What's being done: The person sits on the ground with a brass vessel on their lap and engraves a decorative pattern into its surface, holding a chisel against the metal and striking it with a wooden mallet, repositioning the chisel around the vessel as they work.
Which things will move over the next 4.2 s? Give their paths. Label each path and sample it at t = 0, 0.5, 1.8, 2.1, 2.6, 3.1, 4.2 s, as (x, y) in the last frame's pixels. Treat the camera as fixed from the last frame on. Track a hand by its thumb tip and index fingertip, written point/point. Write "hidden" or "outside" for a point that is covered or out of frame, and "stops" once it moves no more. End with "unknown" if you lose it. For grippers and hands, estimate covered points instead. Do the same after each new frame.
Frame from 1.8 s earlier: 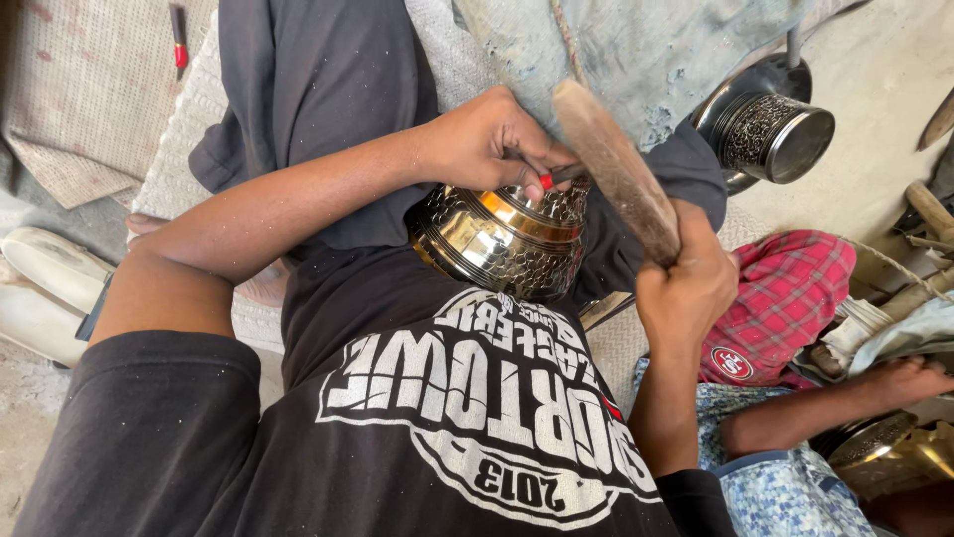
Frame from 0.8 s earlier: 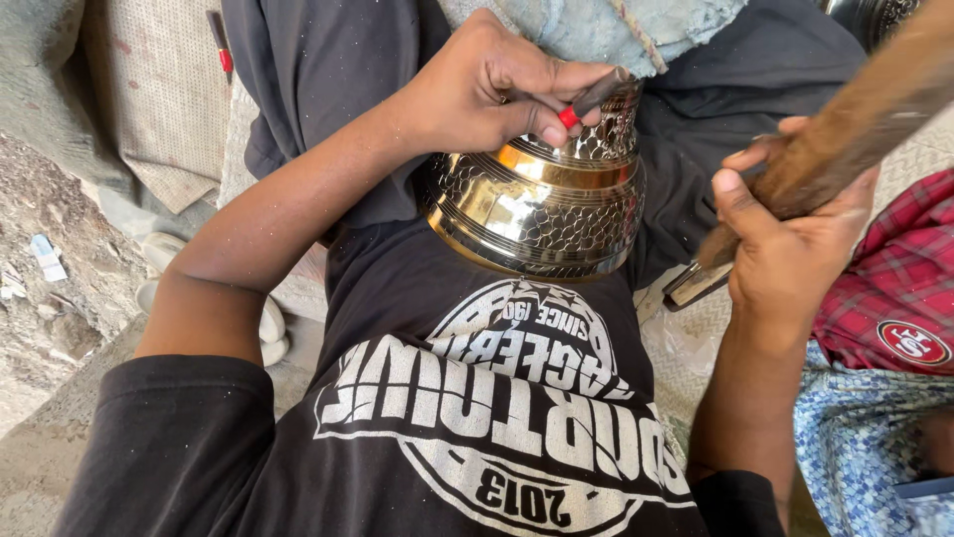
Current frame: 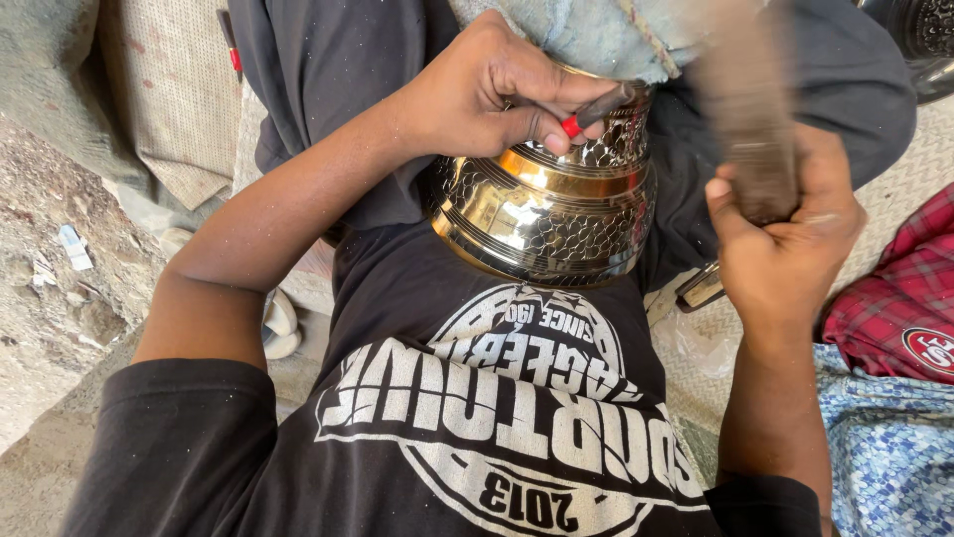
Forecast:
metal chisel with red band: (584, 116) (582, 122) (593, 129) (601, 136) (590, 145) (587, 150) (589, 156)
wooden mallet stick: (748, 112) (727, 142) (713, 131) (827, 187) (696, 143) (805, 178) (806, 198)
engraved brass vessel: (547, 197) (550, 201) (554, 205) (558, 210) (559, 214) (558, 218) (565, 224)
left hand: (568, 146)/(614, 88) (562, 143)/(610, 92) (574, 145)/(618, 102) (589, 160)/(619, 117) (576, 167)/(615, 122) (571, 169)/(613, 128) (577, 180)/(612, 131)
right hand: (718, 187)/(763, 143) (739, 204)/(758, 156) (761, 215)/(774, 181) (744, 199)/(809, 144) (727, 206)/(752, 185) (707, 207)/(775, 164) (729, 232)/(743, 205)

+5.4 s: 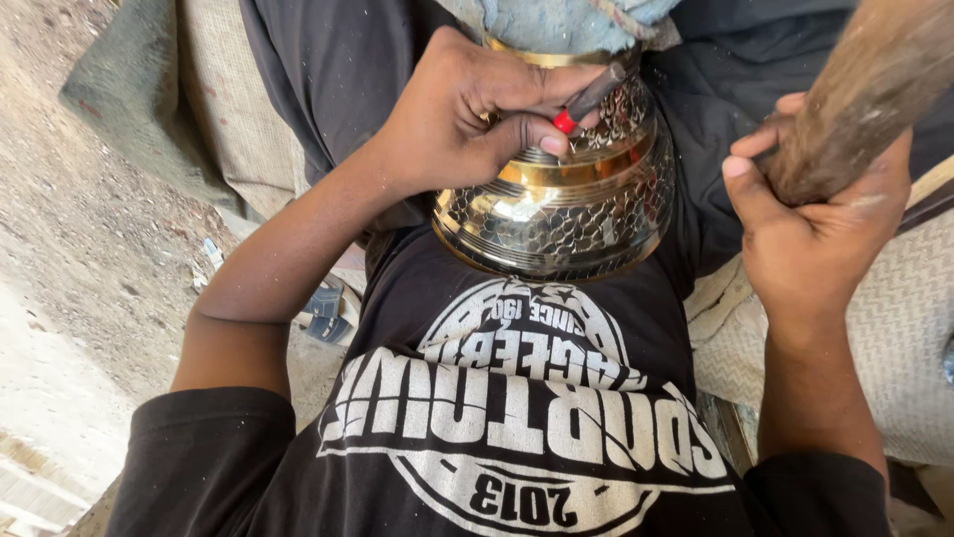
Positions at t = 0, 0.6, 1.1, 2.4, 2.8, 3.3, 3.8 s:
metal chisel with red band: (577, 109) (579, 112) (574, 118) (592, 107) (593, 108) (598, 99) (609, 89)
wooden mallet stick: (856, 101) (867, 101) (701, 104) (710, 82) (700, 77) (828, 69) (928, 87)
left hand: (569, 145)/(595, 72) (568, 143)/(601, 78) (569, 144)/(603, 73) (582, 132)/(618, 62) (580, 132)/(622, 60) (579, 133)/(622, 63) (585, 130)/(617, 52)
right hand: (742, 159)/(781, 129) (751, 152)/(814, 108) (785, 163)/(796, 130) (745, 132)/(788, 102) (747, 130)/(789, 94) (752, 138)/(803, 94) (806, 131)/(819, 121)

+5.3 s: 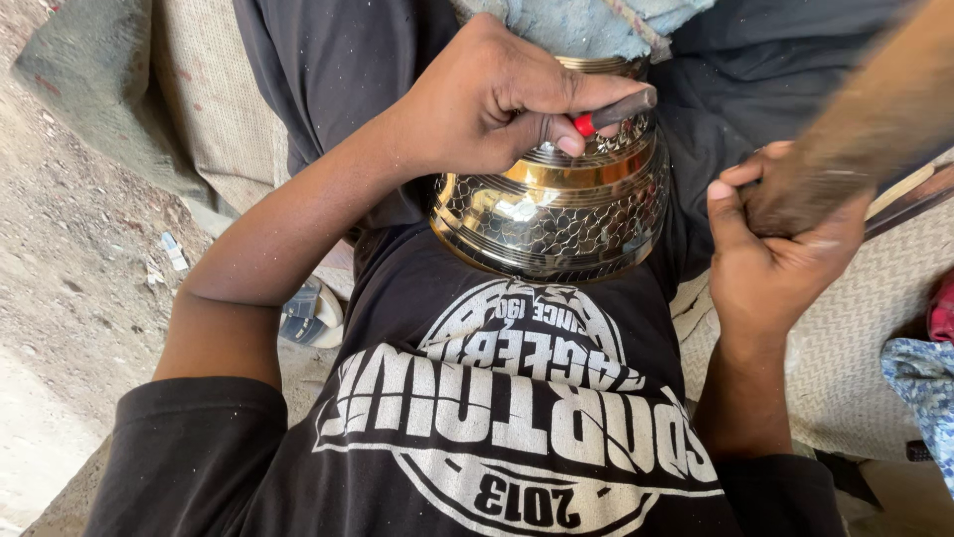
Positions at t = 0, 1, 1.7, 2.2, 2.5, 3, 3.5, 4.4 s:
metal chisel with red band: (602, 116) (604, 109) (619, 93) (619, 94) (620, 96) (615, 95) (622, 86) (622, 50)
wooden mallet stick: (857, 131) (861, 120) (806, 84) (771, 92) (866, 122) (725, 85) (851, 89) (909, 80)
engraved brass vessel: (553, 194) (557, 189) (555, 184) (556, 187) (555, 186) (557, 182) (558, 181) (557, 174)
left hand: (547, 111)/(620, 95) (549, 101)/(621, 91) (583, 114)/(645, 62) (592, 116)/(642, 71) (588, 116)/(638, 71) (575, 101)/(645, 66) (573, 91)/(658, 51) (597, 75)/(646, 1)
right hand: (725, 176)/(766, 165) (740, 167)/(804, 148) (767, 173)/(841, 122) (746, 177)/(806, 120) (742, 165)/(779, 143) (736, 139)/(793, 113) (753, 150)/(824, 114) (813, 135)/(853, 83)

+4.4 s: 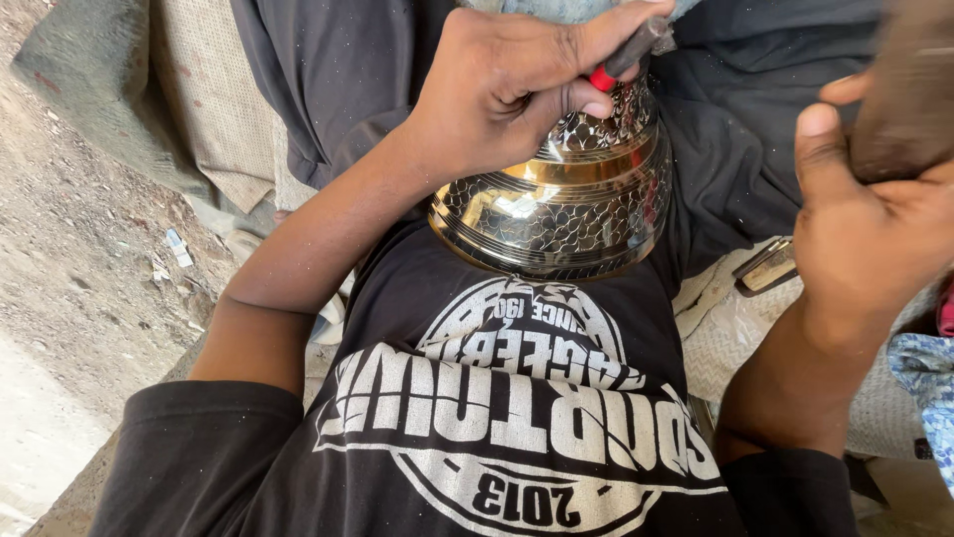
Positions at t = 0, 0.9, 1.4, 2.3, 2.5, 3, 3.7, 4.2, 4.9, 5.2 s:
metal chisel with red band: (617, 64) (617, 74) (613, 74) (621, 54) (617, 50) (596, 56) (590, 81) (587, 83) (560, 112) (567, 106)
wooden mallet stick: (909, 90) (894, 90) (753, 78) (849, 59) (797, 57) (873, 31) (863, 49) (782, 56) (723, 65) (912, 44)
engraved brass vessel: (553, 186) (551, 189) (549, 188) (542, 183) (535, 185) (520, 192) (513, 212) (507, 212) (498, 223) (499, 222)
left hand: (593, 87)/(640, 19) (588, 89)/(642, 31) (577, 85)/(647, 27) (568, 73)/(651, 6) (573, 63)/(636, 1) (565, 71)/(614, 9) (550, 91)/(602, 42) (543, 99)/(592, 80) (569, 135)/(574, 61) (555, 134)/(570, 79)
right hand: (812, 143)/(852, 93) (796, 153)/(850, 104) (812, 139)/(860, 77) (835, 146)/(854, 82) (838, 159)/(853, 116) (875, 134)/(879, 53) (831, 138)/(833, 48) (846, 176)/(827, 84) (853, 151)/(874, 96) (831, 150)/(853, 87)

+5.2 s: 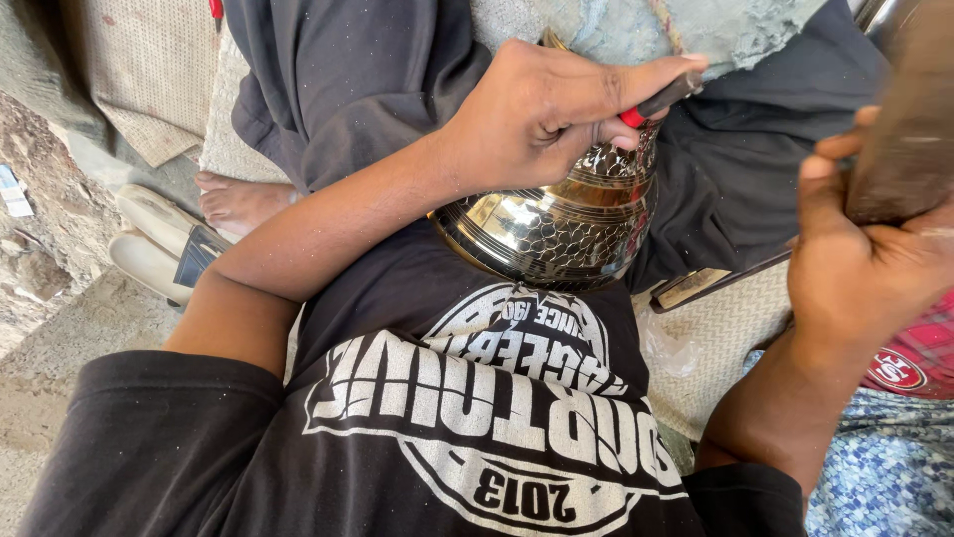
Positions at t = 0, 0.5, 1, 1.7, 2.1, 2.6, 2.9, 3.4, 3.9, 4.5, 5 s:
metal chisel with red band: (648, 106) (643, 108) (610, 117) (609, 128) (604, 134) (606, 135) (604, 136) (603, 141) (594, 153) (588, 164) (590, 163)
wooden mallet stick: (909, 116) (818, 112) (920, 78) (880, 91) (729, 86) (892, 104) (723, 86) (848, 129) (836, 166) (658, 120) (715, 148)
engraved brass vessel: (552, 203) (537, 206) (534, 210) (533, 217) (527, 219) (528, 223) (525, 224) (522, 229) (516, 235) (516, 237) (525, 234)
left hand: (618, 129)/(672, 81) (623, 140)/(676, 72) (603, 149)/(642, 72) (598, 162)/(634, 98) (595, 168)/(630, 108) (595, 156)/(630, 101) (598, 161)/(628, 104) (591, 171)/(623, 118) (582, 182)/(611, 129) (579, 186)/(610, 138) (581, 188)/(611, 139)
right hand: (825, 186)/(869, 139) (830, 210)/(831, 171) (818, 160)/(886, 105) (764, 144)/(826, 99) (755, 170)/(775, 133) (779, 170)/(804, 131) (778, 181)/(792, 143) (732, 162)/(786, 127) (734, 172)/(792, 127) (713, 168)/(745, 148) (727, 219)/(737, 198)

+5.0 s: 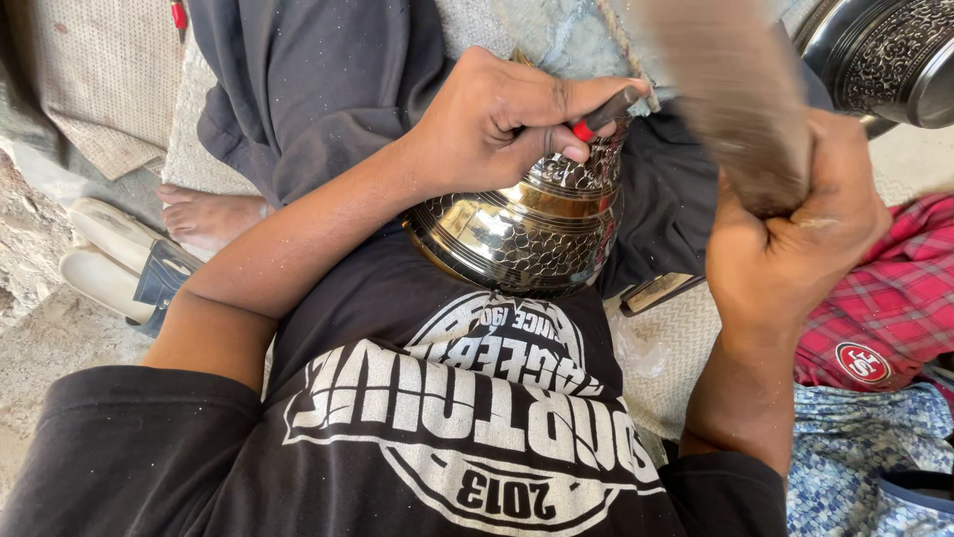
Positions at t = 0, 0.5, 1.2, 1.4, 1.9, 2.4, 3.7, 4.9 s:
metal chisel with red band: (596, 119) (583, 126) (582, 139) (577, 139) (577, 129) (574, 135) (557, 151) (573, 135)
wooden mallet stick: (738, 97) (748, 91) (729, 102) (669, 104) (841, 130) (661, 110) (620, 119) (853, 160)
engraved brass vessel: (522, 206) (519, 209) (517, 215) (514, 215) (524, 220) (533, 222) (542, 232) (540, 230)
left hand: (584, 151)/(623, 87) (574, 158)/(611, 94) (573, 176)/(606, 112) (568, 172)/(600, 115) (575, 161)/(600, 93) (572, 169)/(594, 104) (557, 170)/(583, 118) (574, 167)/(605, 101)
right hand: (749, 180)/(767, 151) (809, 196)/(820, 137) (718, 170)/(747, 122) (733, 205)/(734, 156) (747, 148)/(795, 92) (755, 174)/(752, 126) (741, 209)/(750, 150) (763, 192)/(796, 136)

